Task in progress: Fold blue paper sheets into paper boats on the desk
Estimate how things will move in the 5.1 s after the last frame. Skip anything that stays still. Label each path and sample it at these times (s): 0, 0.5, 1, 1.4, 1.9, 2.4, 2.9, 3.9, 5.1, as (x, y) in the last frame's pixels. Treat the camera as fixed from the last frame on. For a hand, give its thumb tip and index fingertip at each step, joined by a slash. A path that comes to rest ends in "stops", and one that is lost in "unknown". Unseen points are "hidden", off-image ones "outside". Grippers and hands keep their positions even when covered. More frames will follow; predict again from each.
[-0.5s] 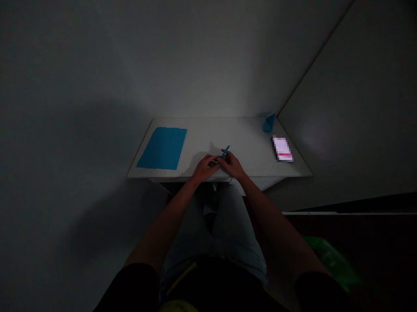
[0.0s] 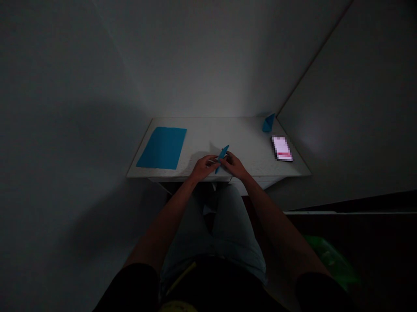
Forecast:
blue paper boat: (222, 158) (221, 158) (218, 157) (218, 156) (218, 157) (217, 154) (214, 157) (257, 125) (257, 125)
blue paper sheet: (163, 148) (163, 148) (163, 148) (163, 148) (163, 148) (163, 148) (163, 148) (175, 157) (218, 154)
left hand: (219, 164)/(218, 158) (217, 166)/(219, 160) (215, 163)/(217, 152) (214, 157)/(213, 156) (212, 154)/(212, 156) (212, 155)/(206, 153) (198, 149)/(200, 158) (173, 180)/(180, 174) (203, 155)/(201, 153)
right hand: (220, 160)/(220, 153) (217, 164)/(219, 153) (221, 163)/(221, 150) (224, 157)/(224, 156) (225, 155)/(227, 157) (226, 155)/(232, 153) (228, 157)/(228, 154) (244, 144)/(249, 133) (234, 152)/(232, 152)

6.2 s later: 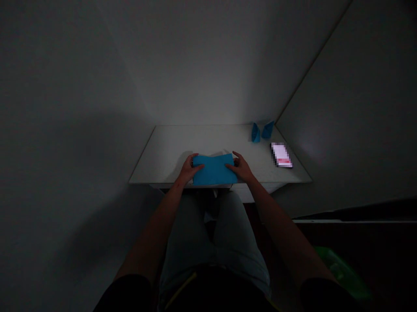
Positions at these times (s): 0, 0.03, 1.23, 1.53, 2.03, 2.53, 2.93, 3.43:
left hand: (203, 164)/(198, 155) (204, 164)/(197, 154) (211, 188)/(212, 176) (210, 187)/(211, 177) (210, 183)/(210, 176) (205, 177)/(211, 171) (207, 179)/(211, 175) (200, 170)/(199, 170)
right hand: (226, 165)/(231, 152) (226, 165)/(230, 153) (224, 187)/(220, 174) (225, 189)/(219, 174) (225, 186)/(219, 173) (225, 176)/(220, 171) (226, 175)/(220, 171) (233, 172)/(229, 171)

